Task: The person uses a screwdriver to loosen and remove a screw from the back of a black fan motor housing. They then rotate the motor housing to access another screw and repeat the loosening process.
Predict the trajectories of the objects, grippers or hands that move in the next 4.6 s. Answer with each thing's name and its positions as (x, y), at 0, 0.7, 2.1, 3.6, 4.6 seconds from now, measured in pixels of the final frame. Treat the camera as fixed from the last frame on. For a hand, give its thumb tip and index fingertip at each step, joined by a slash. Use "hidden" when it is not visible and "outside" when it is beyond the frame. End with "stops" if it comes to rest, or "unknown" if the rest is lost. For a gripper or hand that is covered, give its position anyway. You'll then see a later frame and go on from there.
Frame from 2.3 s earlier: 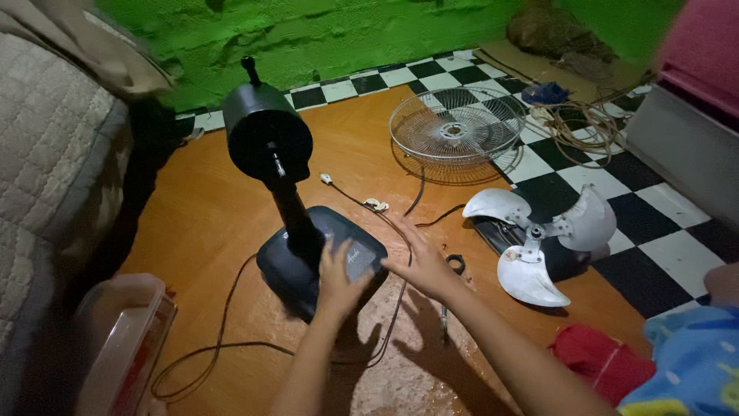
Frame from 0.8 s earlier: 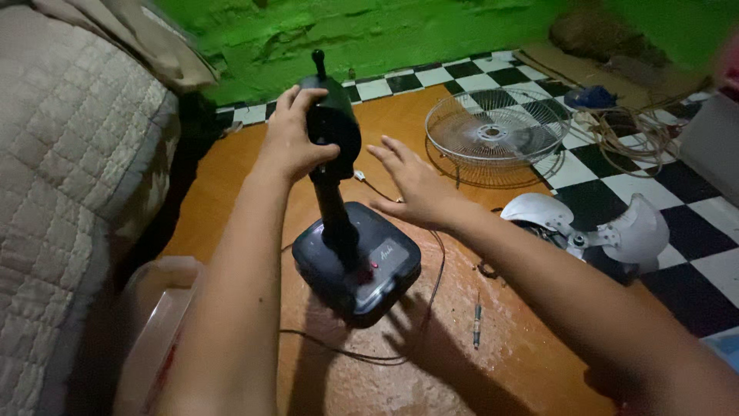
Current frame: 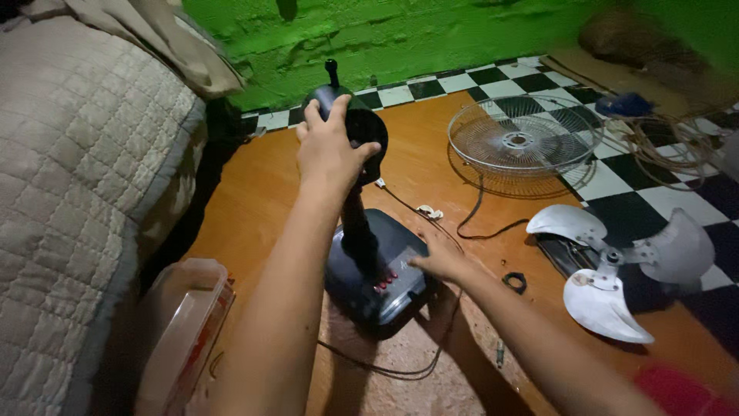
black fan body with motor housing and base: (354, 220) (353, 221) (365, 208) (413, 246) (414, 249)
left hand: (378, 153)/(347, 96) (365, 277)/(330, 272) (380, 212)/(365, 202) (413, 270)/(419, 238) (403, 275)/(411, 235)
right hand: (410, 262)/(422, 233) (408, 285)/(440, 256) (538, 303)/(546, 300) (526, 261)/(529, 255) (588, 302)/(593, 298)

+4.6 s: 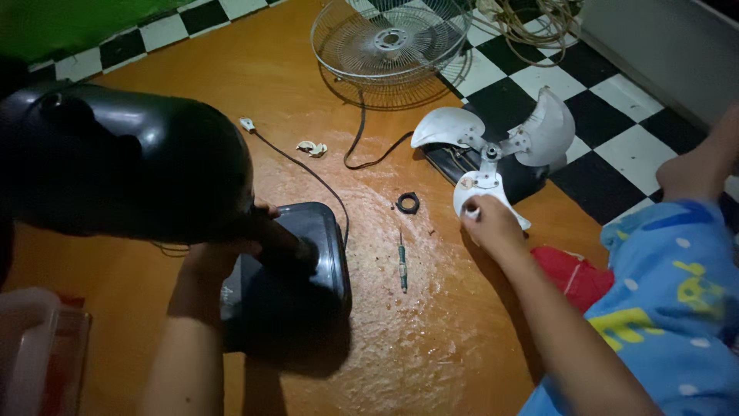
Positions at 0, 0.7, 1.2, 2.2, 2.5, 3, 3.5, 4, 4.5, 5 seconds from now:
black fan body with motor housing and base: (252, 224) (254, 230) (219, 232) (209, 253) (207, 259) (208, 261) (214, 248) (237, 244) (229, 250) (237, 245)
green-handled screwdriver: (402, 261) (402, 261) (402, 261) (402, 261) (402, 261) (402, 261) (402, 261) (402, 261) (399, 253) (350, 205)
left hand: (255, 255)/(255, 201) (241, 236)/(244, 194) outside (150, 140)/(63, 94) (138, 138)/(56, 101) (139, 141)/(65, 100) (155, 126)/(52, 94) (172, 135)/(81, 94) (158, 137)/(73, 106) (148, 139)/(68, 93)
right hand: (462, 216)/(466, 210) (428, 232)/(431, 228) (432, 261)/(433, 255) (257, 265)/(288, 132) (195, 250)/(164, 84) (199, 254)/(189, 90) (214, 247)/(201, 90) (427, 267)/(430, 262) (407, 263)/(411, 245) (388, 235)/(386, 203)

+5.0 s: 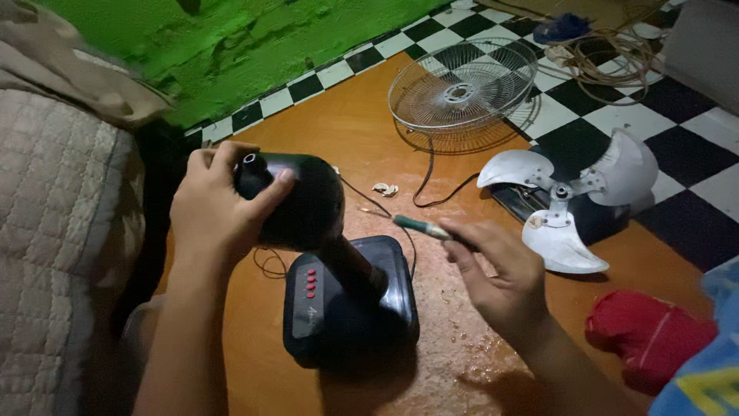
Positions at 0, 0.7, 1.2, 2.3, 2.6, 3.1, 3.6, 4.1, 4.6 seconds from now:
black fan body with motor housing and base: (335, 254) (332, 253) (332, 254) (329, 257) (325, 260) (326, 261) (323, 264) stops
green-handled screwdriver: (420, 228) (384, 231) (382, 224) (374, 224) (375, 224) (369, 230) (370, 227) (369, 229) (376, 223)
right hand: (450, 248)/(448, 222) (417, 249)/(414, 226) (423, 246)/(410, 213) (393, 237)/(409, 200) (399, 220)/(406, 205) (387, 241)/(400, 208) (401, 234)/(416, 194) (400, 232)/(412, 185) (404, 221)/(409, 217)

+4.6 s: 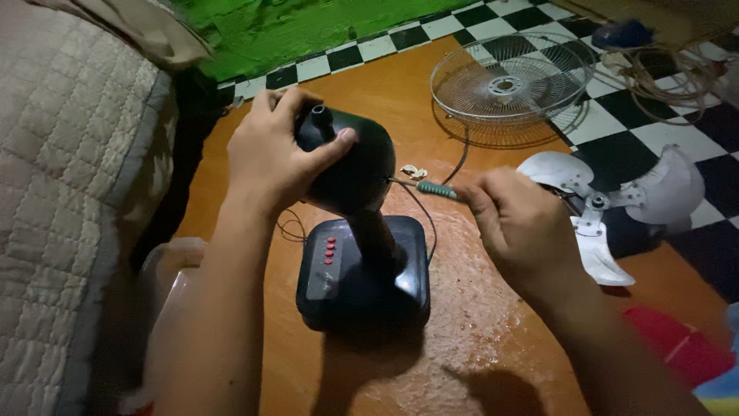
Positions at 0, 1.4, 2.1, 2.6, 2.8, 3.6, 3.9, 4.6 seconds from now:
green-handled screwdriver: (441, 192) (442, 197) (467, 205) (448, 201) (444, 195) (451, 194) (498, 164) (414, 113)
left hand: (352, 141)/(316, 109) (356, 143)/(317, 109) (355, 141)/(320, 104) (355, 144)/(320, 111) (356, 141)/(322, 106) (354, 142)/(322, 105) (360, 145)/(320, 106) (344, 179)/(319, 102)
right hand: (467, 196)/(472, 193) (461, 214)/(468, 203) (479, 219)/(487, 206) (457, 214)/(465, 199) (460, 221)/(461, 194) (469, 220)/(469, 192) (509, 194)/(500, 176) (361, 219)/(393, 125)

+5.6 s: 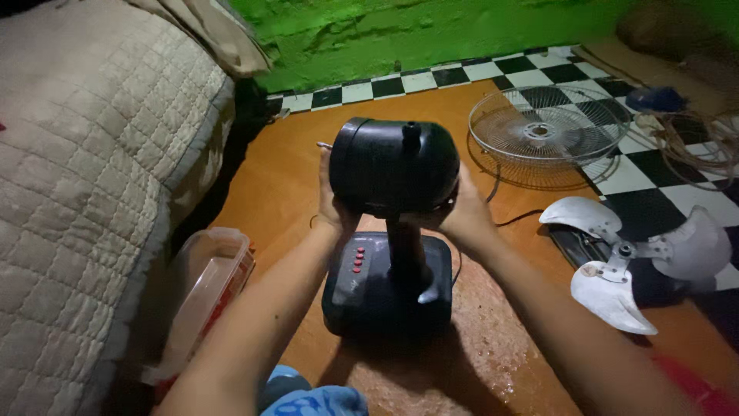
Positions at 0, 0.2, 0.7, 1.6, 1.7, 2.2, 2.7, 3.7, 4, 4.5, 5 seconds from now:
green-handled screwdriver: hidden hidden hidden hidden hidden hidden (517, 172) (505, 152) (519, 151) (516, 160) (520, 147)
left hand: (323, 159)/(360, 152) (317, 170)/(355, 160) (362, 179)/(367, 170) (404, 219)/(402, 188) (402, 218)/(400, 188) (391, 230)/(392, 203) (368, 231)/(378, 212) (362, 232)/(374, 215) (370, 242)/(377, 217) (345, 219)/(359, 208) (335, 217)/(353, 211)
right hand: (405, 222)/(432, 160) (406, 219)/(428, 168) (420, 212)/(428, 183) (423, 216)/(423, 185) (422, 218)/(426, 177) (435, 217)/(430, 165) (535, 180)/(525, 168) (525, 149)/(515, 151) (537, 155)/(534, 150) (533, 167)/(530, 161) (536, 159)/(529, 144)

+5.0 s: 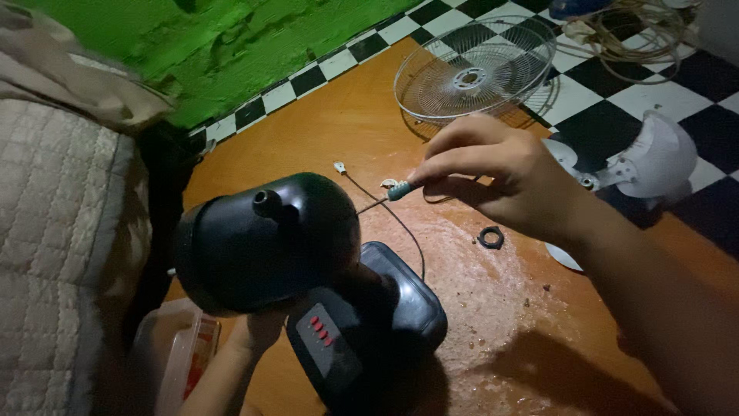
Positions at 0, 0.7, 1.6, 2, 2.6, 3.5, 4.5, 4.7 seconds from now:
black fan body with motor housing and base: (336, 280) (337, 284) (341, 287) (329, 272) (337, 280) (310, 312) (333, 322) (338, 317)
green-handled screwdriver: (402, 191) (427, 240) (415, 244) (419, 220) hidden hidden (416, 347) outside
left hand: (259, 290)/(283, 268) (276, 285)/(285, 266) (256, 284)/(277, 265) (299, 277)/(305, 266) (302, 274)/(310, 258) (310, 330)/(145, 260) (347, 306)/(203, 273) (358, 304)/(257, 240)
right hand: (427, 199)/(412, 184) (457, 260)/(452, 231) (445, 262)/(439, 239) (450, 232)/(441, 208) (342, 317)/(346, 270) (302, 310)/(334, 285) (434, 386)/(430, 335) outside/(437, 405)

